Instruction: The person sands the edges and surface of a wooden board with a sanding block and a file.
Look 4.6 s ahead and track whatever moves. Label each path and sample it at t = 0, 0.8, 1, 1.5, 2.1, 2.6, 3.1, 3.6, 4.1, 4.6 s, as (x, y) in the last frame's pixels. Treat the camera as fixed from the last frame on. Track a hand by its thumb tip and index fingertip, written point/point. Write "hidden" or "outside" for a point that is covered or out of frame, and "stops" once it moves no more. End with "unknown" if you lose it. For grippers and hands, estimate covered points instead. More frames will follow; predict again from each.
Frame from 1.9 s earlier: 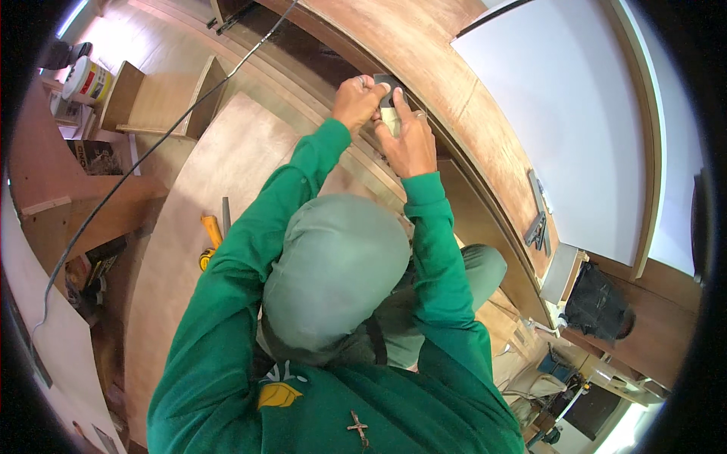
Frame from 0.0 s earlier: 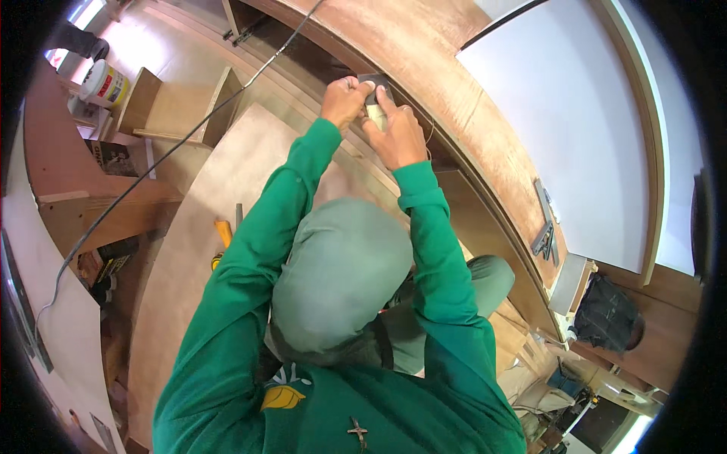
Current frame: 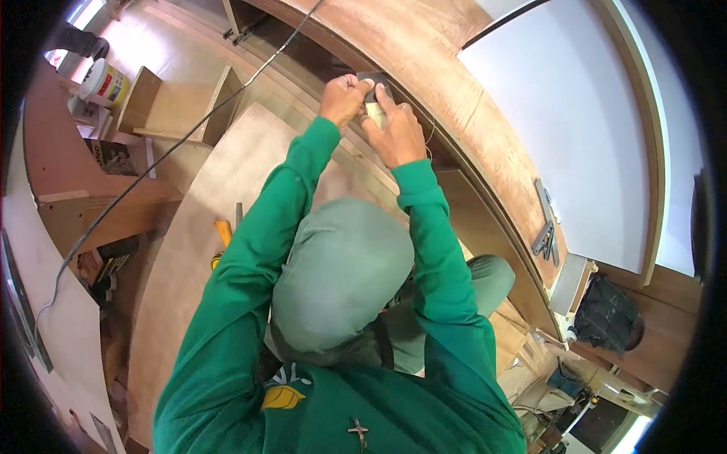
metal blade with tape-wrapped handle: (374, 100) (370, 92) (368, 90) (364, 84) (356, 80) (355, 74) (351, 72) (349, 70) (344, 68) (334, 68)
left hand: (373, 81)/(364, 92) (370, 70)/(361, 82) (367, 72)/(358, 84) (362, 64)/(355, 76) (355, 61)/(349, 73) (352, 53)/(347, 65) (349, 52)/(352, 63) (348, 52)/(350, 61) (343, 48)/(343, 59) (332, 50)/(338, 60)
right hand: (366, 121)/(383, 89) (359, 110)/(379, 81) (356, 106)/(376, 77) (353, 101)/(372, 72) (346, 96)/(364, 66) (345, 90)/(363, 61) (340, 87)/(358, 59) (334, 85)/(354, 54) (334, 81)/(350, 53) (321, 83)/(342, 55)

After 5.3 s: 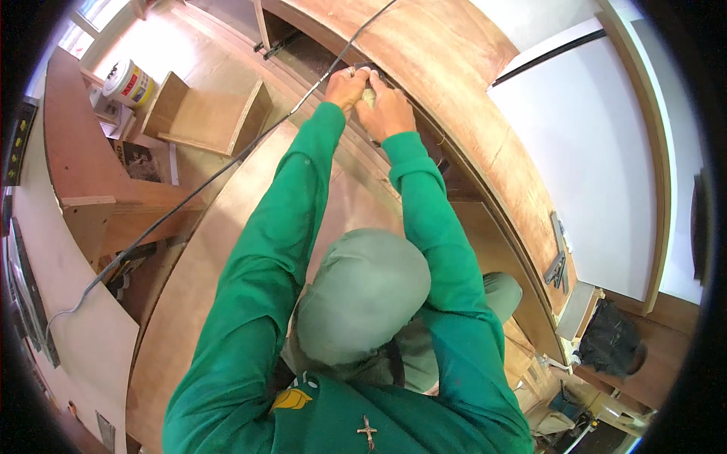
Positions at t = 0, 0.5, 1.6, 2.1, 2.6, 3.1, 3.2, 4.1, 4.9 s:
metal blade with tape-wrapped handle: (368, 89) (366, 81) (366, 85) (373, 175) (383, 194) (416, 180) (417, 175) (415, 131) (411, 125)
left hand: (367, 70)/(369, 79) (361, 64)/(358, 72) (361, 66)/(359, 75) (399, 91)/(379, 90) (401, 91)/(399, 100) (407, 96)/(404, 102) (404, 98)/(401, 103) (413, 114)/(416, 115) (413, 107)/(414, 111)
right hand: (358, 104)/(374, 73) (356, 95)/(372, 67) (359, 99)/(371, 67) (365, 194)/(379, 161) (376, 214)/(390, 180) (406, 199)/(424, 164) (408, 196)/(424, 159) (411, 154)/(424, 119) (400, 143)/(418, 111)

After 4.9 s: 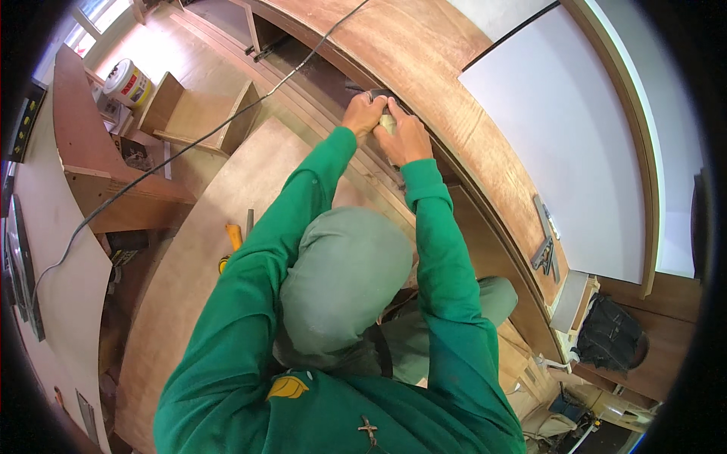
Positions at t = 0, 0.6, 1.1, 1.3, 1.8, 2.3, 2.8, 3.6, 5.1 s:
metal blade with tape-wrapped handle: (385, 113) (382, 113) (377, 108) (381, 108) (377, 106) (370, 104) (364, 103) (386, 179) (426, 164)
left hand: (386, 97)/(388, 101) (384, 96)/(383, 102) (379, 94)/(381, 100) (381, 93)/(382, 100) (378, 90)/(380, 96) (368, 87)/(372, 93) (362, 84)/(365, 87) (388, 91)/(377, 93) (416, 121)/(407, 126)
right hand: (373, 129)/(391, 99) (374, 127)/(387, 98) (366, 122)/(383, 94) (368, 121)/(386, 93) (366, 119)/(382, 91) (359, 117)/(375, 88) (354, 115)/(370, 84) (380, 198)/(392, 164) (418, 185)/(433, 151)

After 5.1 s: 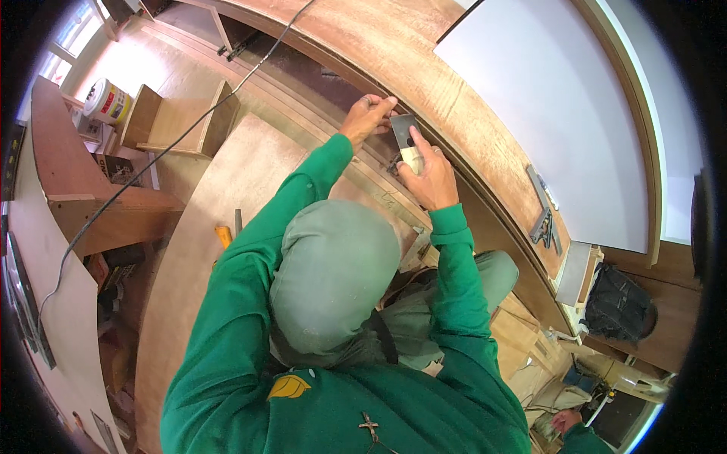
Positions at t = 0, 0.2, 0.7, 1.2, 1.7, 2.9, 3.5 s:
left hand: (393, 99)/(385, 106) (398, 98)/(390, 107) (301, 109)/(288, 101) (410, 126)/(416, 134) (407, 124)/(414, 132) (403, 117)/(409, 127) (402, 112)/(407, 122)
right hand: (402, 166)/(414, 128) (406, 168)/(418, 130) (404, 165)/(414, 127) (407, 164)/(417, 128) (402, 162)/(414, 124) (397, 155)/(410, 118) (396, 150)/(409, 115)

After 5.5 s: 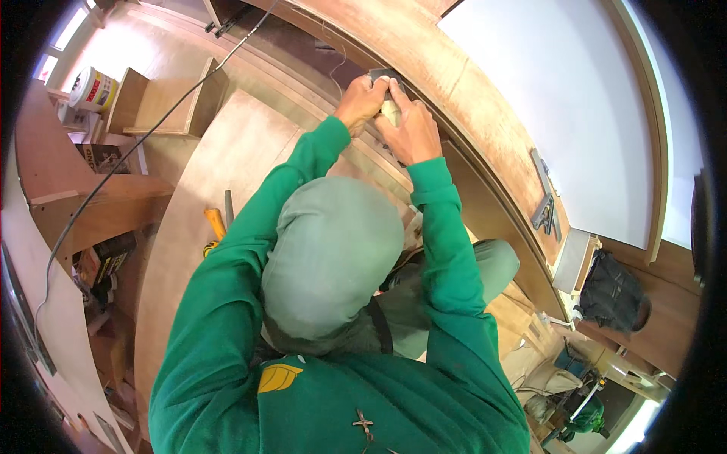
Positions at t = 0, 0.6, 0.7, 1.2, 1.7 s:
metal blade with tape-wrapped handle: (387, 99) (382, 94) (381, 91) (379, 87) (374, 84)
left hand: (385, 77)/(392, 87) (381, 74)/(387, 84) (380, 71)/(386, 81) (378, 67)/(384, 78) (371, 65)/(377, 76)
right hand: (380, 117)/(395, 82) (372, 116)/(387, 76) (370, 111)/(386, 73) (366, 107)/(383, 70) (360, 103)/(379, 67)

